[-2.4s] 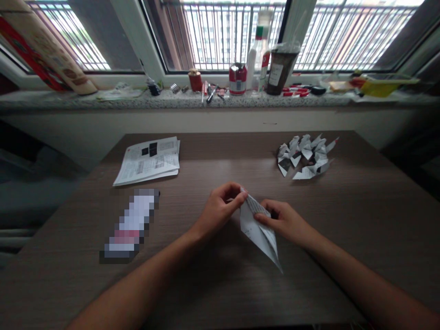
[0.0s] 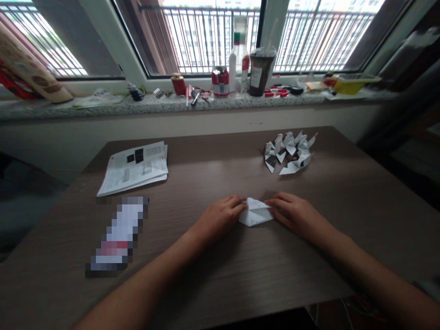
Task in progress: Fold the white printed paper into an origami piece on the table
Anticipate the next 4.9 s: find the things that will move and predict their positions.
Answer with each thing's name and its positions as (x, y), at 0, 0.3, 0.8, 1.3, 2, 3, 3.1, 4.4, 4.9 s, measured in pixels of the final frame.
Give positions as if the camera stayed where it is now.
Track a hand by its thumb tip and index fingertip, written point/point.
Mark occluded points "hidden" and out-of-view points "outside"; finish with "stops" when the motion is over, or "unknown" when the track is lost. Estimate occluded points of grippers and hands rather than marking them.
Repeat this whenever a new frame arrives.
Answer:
left hand: (241, 214)/(249, 209) (241, 215)/(253, 208) (242, 217)/(255, 209) (250, 225)/(257, 210) (250, 227)/(260, 212) (252, 228)/(261, 213) (252, 228)/(261, 213) (255, 230)/(263, 210) unknown
right hand: (272, 211)/(263, 207) (278, 212)/(267, 206) (283, 215)/(273, 206) (279, 217)/(270, 203) (282, 205)/(280, 205) (279, 200)/(280, 203) (280, 199)/(281, 201) (278, 224)/(270, 203) (278, 220)/(272, 200)

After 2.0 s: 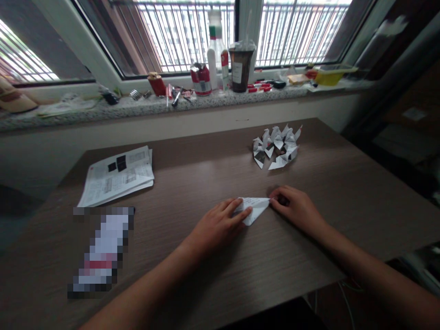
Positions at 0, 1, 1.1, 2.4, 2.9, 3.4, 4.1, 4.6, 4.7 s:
folded white printed origami paper: (249, 210) (249, 210) (249, 210) (251, 210) (252, 210) (250, 211) (247, 213) (244, 217) (243, 217)
right hand: (273, 200)/(271, 201) (270, 195)/(271, 198) (271, 194)/(272, 196) (270, 219)/(261, 199) (270, 215)/(263, 197) (273, 205)/(270, 186) (261, 223)/(253, 199) (245, 228)/(235, 202) (245, 228)/(235, 202)

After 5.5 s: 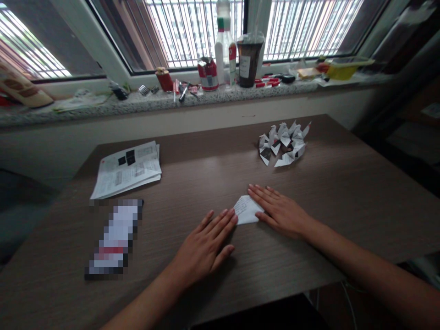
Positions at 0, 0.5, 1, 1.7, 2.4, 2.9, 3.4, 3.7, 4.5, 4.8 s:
folded white printed origami paper: (246, 210) (249, 209) (235, 198) (238, 195) stops
left hand: (234, 249)/(240, 219) (235, 245)/(241, 219) (230, 214)/(232, 202) (234, 208)/(239, 200) (235, 205)/(238, 202) (237, 203)/(236, 203) (238, 200)/(236, 202) (238, 198)/(236, 202) stops
right hand: (257, 215)/(249, 192) (265, 207)/(259, 184) (249, 208)/(237, 191) (247, 206)/(239, 200) (247, 205)/(242, 202) (245, 201)/(244, 201) (244, 198)/(245, 199) (243, 199)/(247, 201) (243, 196)/(245, 197) (244, 199)/(242, 198)

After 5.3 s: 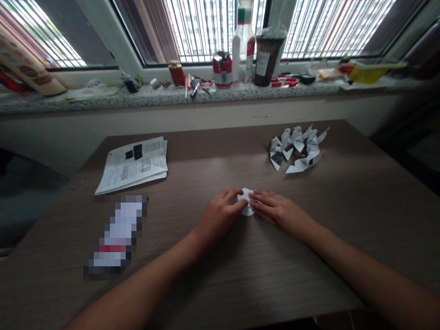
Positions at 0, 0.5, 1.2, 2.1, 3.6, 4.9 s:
left hand: (241, 206)/(246, 204) (237, 216)/(247, 205) (230, 223)/(240, 210) (244, 230)/(249, 208) (243, 226)/(247, 205) (242, 218)/(245, 212)
right hand: (258, 212)/(247, 205) (258, 218)/(246, 206) (269, 218)/(254, 206) (263, 233)/(249, 217) (257, 221)/(246, 210) (253, 213)/(248, 212)

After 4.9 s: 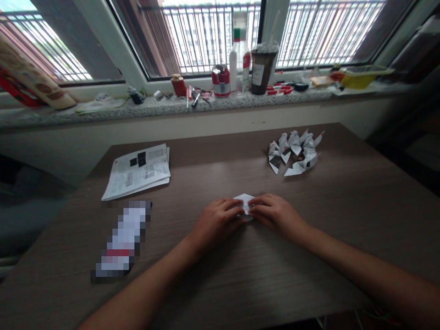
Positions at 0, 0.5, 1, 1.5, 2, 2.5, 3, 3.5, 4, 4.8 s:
left hand: (244, 220)/(246, 214) (243, 211)/(242, 212) (241, 213)/(242, 213) (239, 221)/(247, 213) (238, 224)/(247, 214) (235, 224)/(246, 214) (234, 224)/(245, 213) (232, 230)/(240, 216) (235, 225)/(247, 216) (239, 230)/(247, 215)
right hand: (254, 216)/(249, 215) (252, 212)/(251, 213) (252, 213)/(249, 212) (255, 218)/(247, 212) (257, 221)/(245, 212) (259, 222)/(248, 212) (257, 227)/(247, 212) (258, 235)/(248, 211) (271, 241)/(259, 211) (264, 223)/(252, 209)

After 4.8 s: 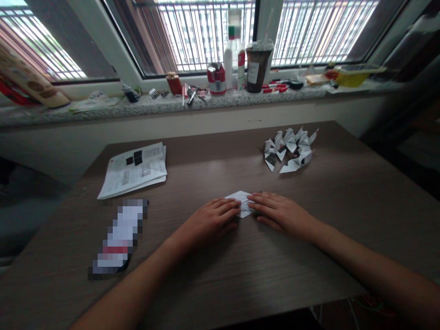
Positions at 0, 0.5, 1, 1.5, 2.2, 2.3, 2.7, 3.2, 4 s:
left hand: (235, 226)/(243, 212) (234, 222)/(243, 212) (235, 216)/(239, 210) (232, 211)/(237, 207) (237, 219)/(243, 213) (238, 220)/(244, 213) (237, 220)/(244, 212) (241, 217)/(243, 212) (241, 208)/(244, 208)
right hand: (259, 219)/(247, 206) (253, 213)/(245, 209) (254, 214)/(246, 209) (255, 207)/(249, 206) (255, 195)/(251, 195) (254, 195)/(251, 194) (258, 219)/(250, 213) (257, 215)/(251, 215) (253, 208)/(253, 210)

